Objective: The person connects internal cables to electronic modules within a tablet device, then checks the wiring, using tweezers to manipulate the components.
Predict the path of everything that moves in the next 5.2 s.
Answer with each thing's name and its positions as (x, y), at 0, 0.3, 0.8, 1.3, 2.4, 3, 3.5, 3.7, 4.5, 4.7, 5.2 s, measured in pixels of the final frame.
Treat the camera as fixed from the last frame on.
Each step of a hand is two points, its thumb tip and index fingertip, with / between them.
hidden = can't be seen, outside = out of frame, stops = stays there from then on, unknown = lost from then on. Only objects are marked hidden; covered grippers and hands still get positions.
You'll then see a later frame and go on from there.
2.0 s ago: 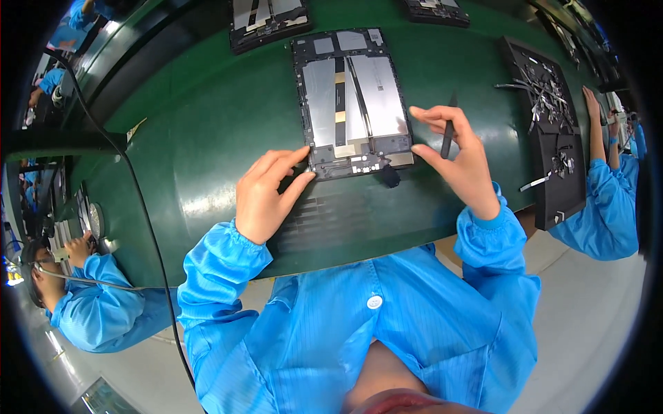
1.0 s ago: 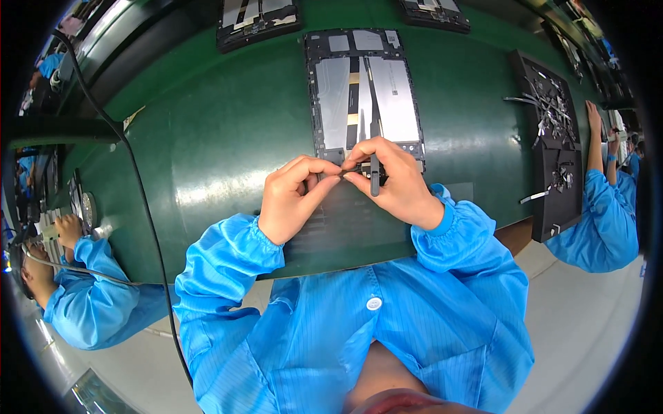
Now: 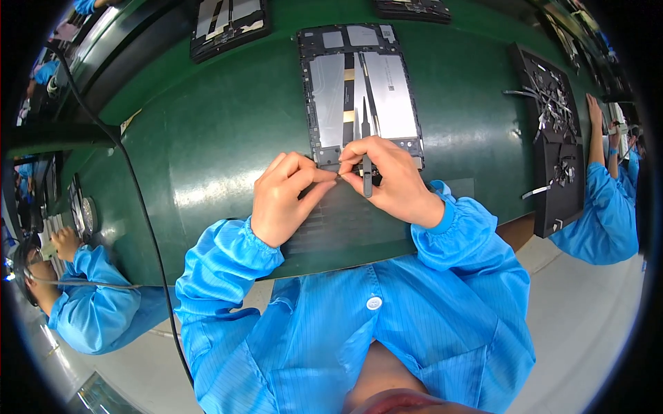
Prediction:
black tweezers: (367, 153) (363, 154) (363, 154) (395, 173) (377, 183) (406, 190) (388, 204) (383, 206) (385, 200) (403, 140) (352, 121)
left hand: (328, 186)/(327, 176) (311, 189)/(324, 176) (308, 198)/(335, 179) (320, 191)/(335, 176) (306, 195)/(324, 178) (316, 213)/(334, 195) (325, 241)/(353, 233) (325, 242)/(353, 236) (327, 243)/(355, 238) (323, 236)/(349, 228) (308, 188)/(317, 177)
right hand: (347, 176)/(345, 156) (346, 177)/(343, 157) (347, 175)/(343, 152) (386, 175)/(367, 154) (360, 185)/(347, 171) (389, 196)/(374, 190) (372, 214)/(375, 208) (368, 217)/(372, 211) (369, 211)/(375, 207) (385, 140)/(386, 142) (334, 124)/(340, 131)

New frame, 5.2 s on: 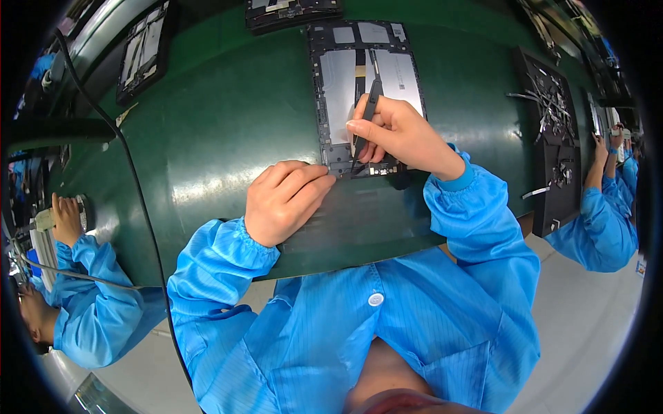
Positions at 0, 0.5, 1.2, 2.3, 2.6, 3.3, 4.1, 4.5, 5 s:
open tablet chassis with flex cables: (293, 9) (293, 9) (293, 9) (293, 9) (293, 9) (293, 9) (293, 9) (196, 17) (300, 50)
black tweezers: (366, 121) (367, 122) (380, 115) (400, 127) (400, 128) (412, 128) (400, 111) (390, 112) (424, 89)
right hand: (349, 124)/(352, 130) (350, 125)/(355, 132) (363, 120)/(366, 124) (382, 131)/(386, 132) (381, 131)/(385, 132) (395, 126)/(394, 127) (386, 106)/(383, 91) (382, 104)/(378, 89) (407, 83)/(418, 59)

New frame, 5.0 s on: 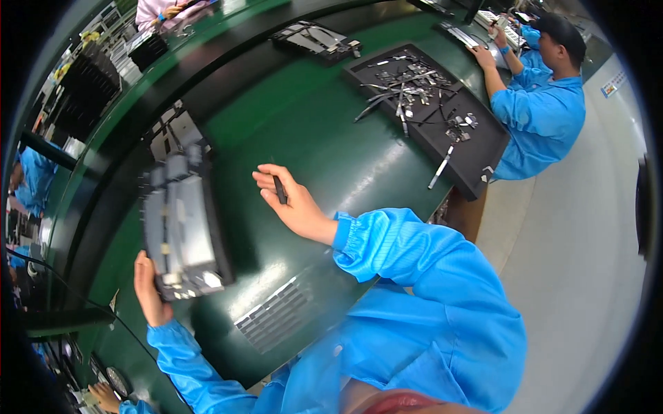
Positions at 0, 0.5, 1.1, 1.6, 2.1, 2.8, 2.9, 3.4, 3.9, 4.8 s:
open tablet chassis with flex cables: (183, 226) (251, 225) (245, 224) stops
black tweezers: (279, 187) (301, 197) (303, 218) (284, 231) (266, 259) (266, 260) (267, 260) (268, 260) (272, 250) (291, 261)
left hand: (141, 259)/(144, 247) (219, 289)/(201, 264) (251, 299)/(230, 274) (258, 291)/(243, 272) (259, 286)/(251, 281) (264, 291)/(258, 288) (265, 292)/(259, 288) (260, 306)/(261, 287) stops
right hand: (263, 194)/(260, 169) (289, 231)/(280, 182) (310, 249)/(282, 204) (278, 252)/(257, 225) (264, 276)/(246, 266) (268, 279)/(249, 270) (267, 278)/(248, 269) (269, 277)/(248, 268) (272, 266)/(250, 258) (285, 269)/(270, 268)

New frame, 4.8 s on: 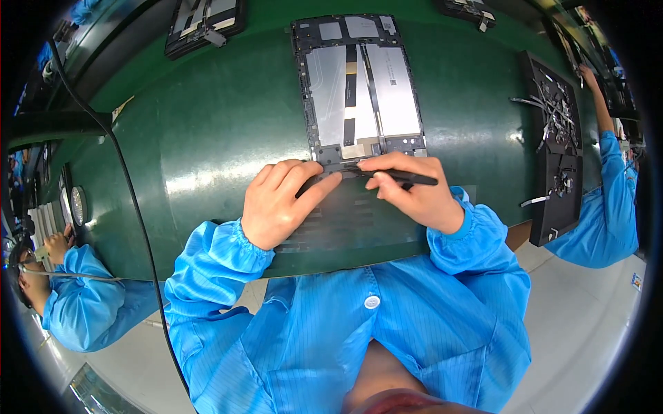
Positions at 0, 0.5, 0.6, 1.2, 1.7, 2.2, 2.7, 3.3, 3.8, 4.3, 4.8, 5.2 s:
black tweezers: (394, 175) (392, 182) (383, 187) (397, 200) (381, 204) (377, 200) (364, 119) (347, 121) (349, 121) (351, 121) (388, 129) (391, 129)
left hand: (311, 195)/(334, 176) (306, 200)/(327, 179) (306, 200)/(327, 180) (330, 238)/(353, 231) (328, 239)/(352, 232) (328, 240)/(352, 233) (312, 200)/(323, 185) (304, 191)/(312, 180) (306, 192)/(315, 180) (300, 199)/(324, 178) (301, 195)/(329, 179) (307, 190)/(332, 177)
right hand: (378, 177)/(362, 164) (376, 184)/(359, 171) (368, 188)/(352, 174) (386, 205)/(378, 201) (366, 214)/(371, 205) (364, 208)/(372, 202) (346, 121)/(349, 124) (328, 123)/(332, 125) (330, 122)/(338, 128) (332, 123)/(338, 126) (372, 132)/(376, 129) (371, 133)/(378, 135)

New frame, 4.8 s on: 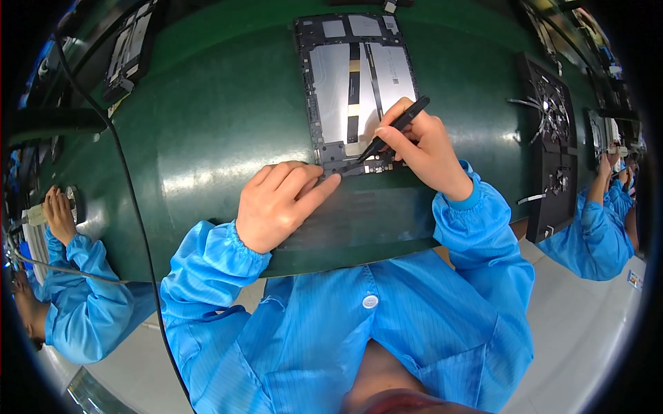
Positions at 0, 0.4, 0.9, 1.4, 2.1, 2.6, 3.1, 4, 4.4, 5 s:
open tablet chassis with flex cables: (358, 91) (358, 91) (358, 91) (358, 91) (346, 84) (196, 35) outside stops
open tablet chassis with flex cables: outside outside outside outside outside outside outside (374, 73) (382, 95) (377, 82)
black tweezers: (394, 127) (396, 128) (395, 128) (396, 128) (412, 119) (419, 91) (376, 20) (428, 109) (439, 147) (372, 139)
left hand: (306, 193)/(335, 176) (312, 188)/(338, 174) (309, 184)/(343, 170) (303, 184)/(345, 173) (295, 157)/(271, 114) (156, 107)/(151, 89) (218, 36)/(210, 21) (314, 157)/(298, 92) (310, 178)/(302, 115) (329, 174)/(333, 159)
right hand: (377, 130)/(382, 128) (377, 131)/(383, 134) (376, 131)/(384, 133) (376, 129)/(385, 132) (417, 102)/(410, 109) (415, 81)/(391, 75) (364, 11)/outside (397, 130)/(413, 84) (410, 168)/(423, 135) (352, 158)/(350, 132)

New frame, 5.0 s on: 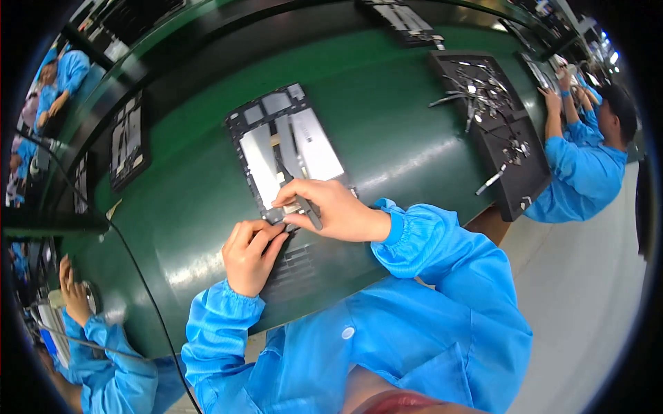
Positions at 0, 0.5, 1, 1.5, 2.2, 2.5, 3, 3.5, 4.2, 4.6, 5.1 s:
black tweezers: (301, 199) (312, 201) (306, 203) (305, 203) (305, 204) (304, 204) (303, 207) (308, 208) (328, 209) (327, 220) (325, 221)
left hand: (282, 237)/(279, 224) (290, 242)/(283, 232) (285, 232)/(279, 224) (288, 233)/(283, 226) (286, 233)/(279, 226) (288, 238)/(282, 230) (277, 249)/(283, 234) stops
right hand: (292, 219)/(281, 200) (301, 210)/(287, 202) (294, 224)/(285, 209) (296, 224)/(285, 209) (296, 225)/(285, 211) (297, 227)/(284, 211) (297, 227)/(283, 213) (298, 224)/(283, 210) (320, 215)/(300, 204) (316, 229)/(304, 217) (313, 226)/(299, 218)

